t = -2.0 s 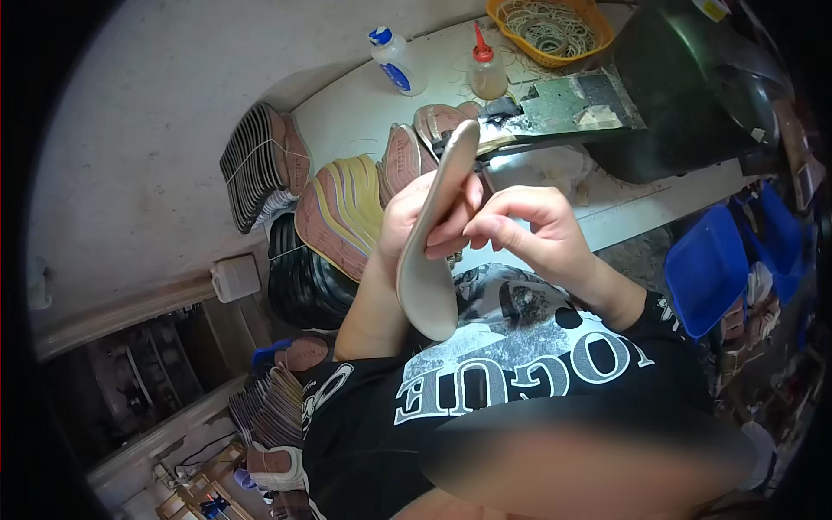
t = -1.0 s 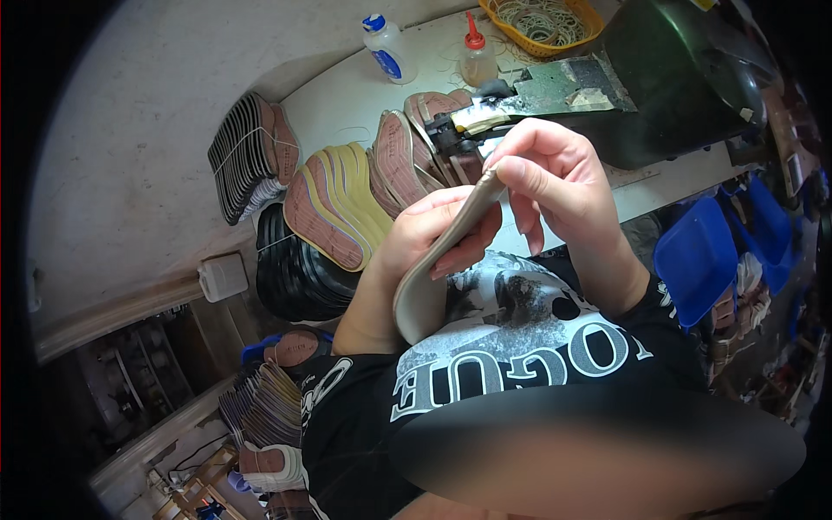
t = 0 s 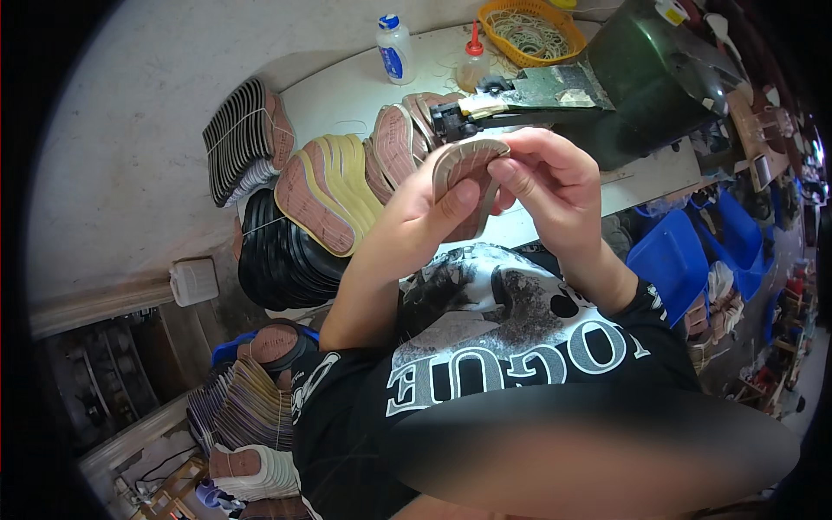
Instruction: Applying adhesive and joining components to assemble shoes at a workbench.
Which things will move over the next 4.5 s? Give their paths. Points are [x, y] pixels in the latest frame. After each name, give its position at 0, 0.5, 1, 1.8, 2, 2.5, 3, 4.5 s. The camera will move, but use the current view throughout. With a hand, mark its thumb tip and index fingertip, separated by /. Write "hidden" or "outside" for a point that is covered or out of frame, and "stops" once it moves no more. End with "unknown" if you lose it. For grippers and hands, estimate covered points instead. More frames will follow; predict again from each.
insole with metallic beige covering: [468, 186] [425, 176] [426, 156] [434, 177] [431, 169] [429, 184] [428, 188] [438, 184]
left hand: [476, 181]/[496, 154] [479, 245]/[441, 135] [484, 214]/[434, 146] [484, 243]/[439, 169] [479, 230]/[429, 158] [477, 241]/[437, 180] [477, 236]/[430, 185] [487, 210]/[489, 186]
right hand: [495, 167]/[488, 144] [493, 171]/[474, 114] [502, 175]/[478, 127] [506, 195]/[477, 152] [500, 184]/[472, 137] [508, 195]/[476, 160] [499, 192]/[469, 173] [502, 201]/[444, 180]

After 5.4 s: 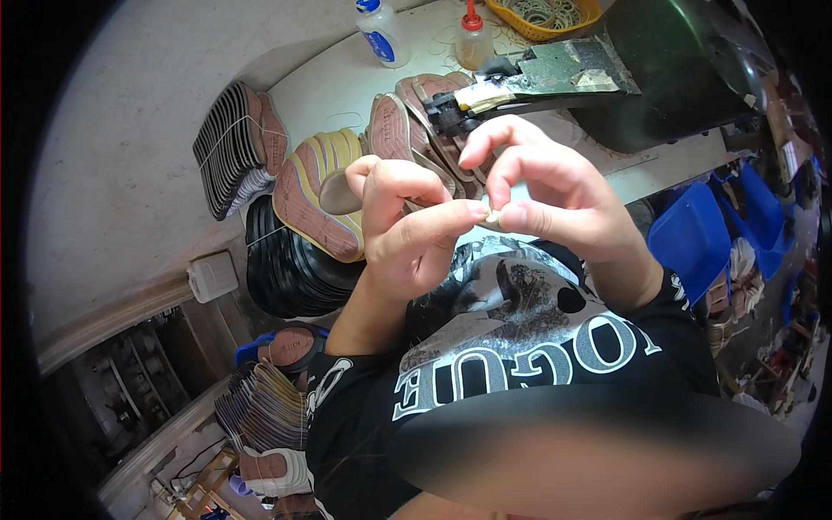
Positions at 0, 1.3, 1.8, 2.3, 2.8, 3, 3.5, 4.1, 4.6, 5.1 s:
insole with metallic beige covering: [341, 192] [331, 210] [329, 209] [343, 211] [348, 213] [360, 217] [455, 255] [419, 197] [352, 206] [356, 207]
left hand: [472, 219]/[484, 206] [471, 227]/[484, 219] [471, 216]/[478, 203] [472, 195]/[476, 180] [469, 176]/[471, 163] [472, 177]/[468, 164] [460, 236]/[507, 217] [413, 164]/[403, 129] [303, 195]/[328, 167] [309, 192]/[341, 172]
right hand: [499, 227]/[505, 215] [506, 229]/[481, 213] [502, 204]/[435, 174] [498, 212]/[515, 176] [489, 189]/[497, 137] [490, 185]/[503, 130] [507, 231]/[504, 208] [427, 107]/[373, 101] [395, 41]/[429, 9] [367, 41]/[394, 6]

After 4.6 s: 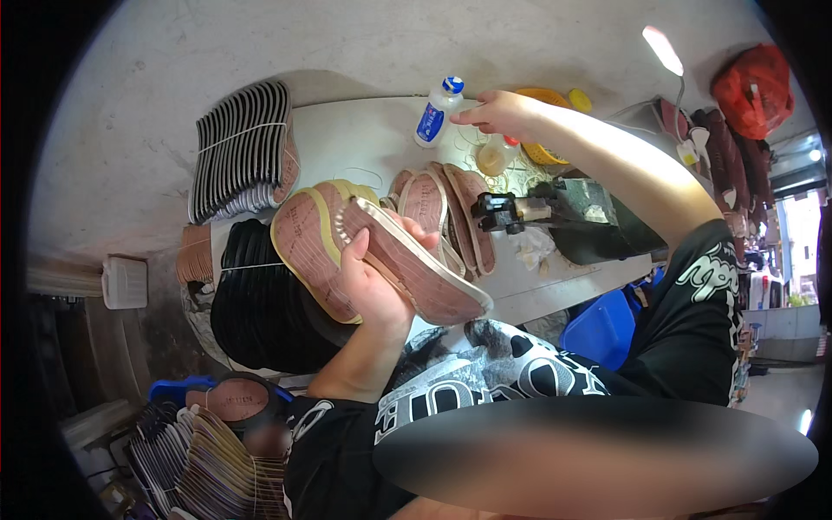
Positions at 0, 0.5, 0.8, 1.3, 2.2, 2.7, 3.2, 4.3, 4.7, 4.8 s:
insole with metallic beige covering: [413, 264] [419, 266] [418, 267] [427, 266] [450, 276] [448, 278] [450, 274] [435, 275] [418, 263] [417, 261]
white glue bottle with blue cap: [438, 112] [434, 105] [421, 102] [420, 87] [469, 194] [468, 187] [467, 183] [445, 108] [434, 102] [444, 101]
left hand: [363, 235]/[397, 218] [369, 234]/[412, 228] [378, 232]/[413, 228] [401, 232]/[415, 215] [458, 263]/[446, 224] [456, 263]/[447, 229] [455, 260]/[448, 225] [398, 232]/[403, 214] [370, 227]/[383, 211] [365, 224]/[379, 209]
right hand: [458, 126]/[480, 108] [416, 110]/[442, 88] [416, 117]/[429, 82] [429, 100]/[412, 65] [506, 206]/[454, 177] [505, 202]/[456, 169] [509, 202]/[454, 165] [446, 117]/[460, 93] [430, 103]/[445, 97] [440, 104]/[456, 105]

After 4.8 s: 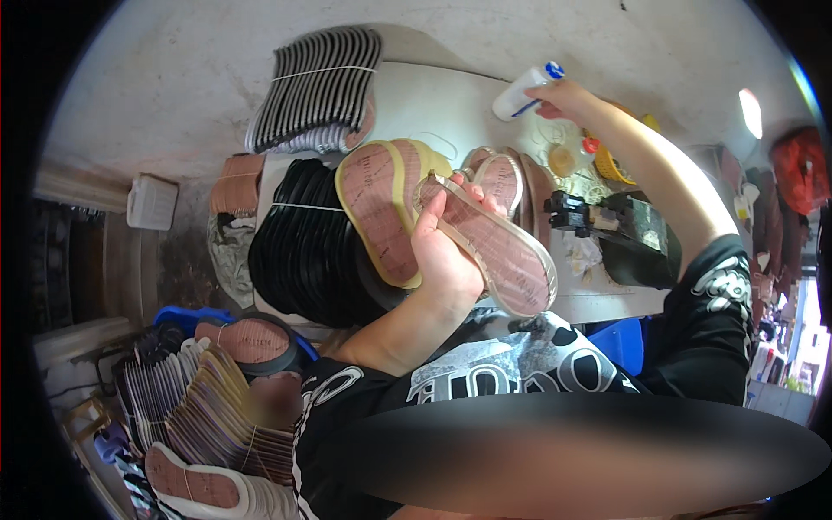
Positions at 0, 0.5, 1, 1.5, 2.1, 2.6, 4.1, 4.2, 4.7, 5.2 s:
insole with metallic beige covering: [486, 242] [520, 237] [621, 265] [586, 281] [590, 308] [603, 314] [597, 304] [594, 304] [593, 300] [585, 298]
left hand: [443, 193]/[459, 181] [445, 186]/[474, 168] [570, 238]/[617, 244] [592, 255]/[613, 242] [591, 291]/[578, 304] [606, 297]/[591, 313] [599, 274]/[584, 275] [594, 272]/[581, 273] [596, 267]/[585, 267] [590, 257]/[580, 254]
right hand: [523, 95]/[536, 100] [580, 252]/[578, 226] [700, 260]/[687, 237] [604, 343]/[599, 334] [617, 277]/[592, 295] [617, 303]/[596, 306] [611, 289]/[596, 300] [608, 291]/[598, 307] [605, 285]/[593, 295] [596, 283]/[585, 294]

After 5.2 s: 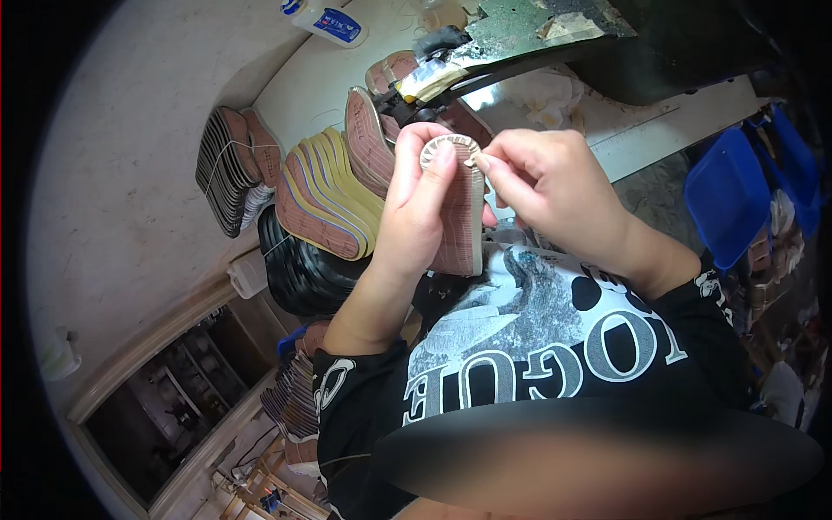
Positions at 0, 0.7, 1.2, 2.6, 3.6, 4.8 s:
insole with metallic beige covering: [458, 205] [439, 223] [437, 232] [297, 228] [388, 207] [388, 207]
pink insole with yellow edging: [309, 214] [309, 214] [309, 214] [309, 214] [320, 211] [452, 178]
left hand: [444, 143]/[453, 138] [428, 164]/[460, 144] [443, 193]/[449, 171] [323, 170]/[334, 150] [324, 200]/[280, 201] [400, 104]/[414, 57]
right hand: [485, 167]/[491, 185] [477, 165]/[485, 178] [482, 179]/[477, 185] [430, 199]/[431, 202] [460, 227]/[457, 222] [485, 144]/[433, 108]

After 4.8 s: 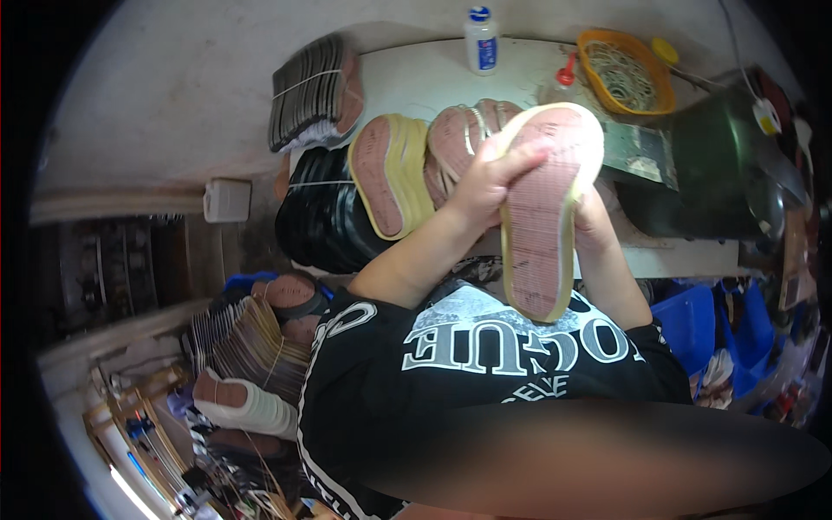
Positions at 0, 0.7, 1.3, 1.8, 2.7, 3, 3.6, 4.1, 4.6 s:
pink insole with yellow edging: [543, 208] [518, 176] [550, 162] [535, 137] [503, 155] [488, 181] [564, 200] [548, 155] [542, 153]
left hand: [544, 147]/[556, 124] [501, 116]/[495, 111] [528, 100]/[527, 97] [516, 75]/[498, 76] [524, 143]/[499, 147] [527, 145]/[509, 159] [549, 146]/[520, 184] [543, 115]/[512, 124] [537, 133]/[513, 117]
right hand: [569, 200]/[539, 160] [547, 157]/[524, 169] [558, 221]/[538, 233] [549, 176]/[518, 178] [558, 145]/[525, 154] [555, 146]/[528, 155] [549, 248]/[533, 238] [544, 185]/[526, 181] [532, 193]/[511, 193]

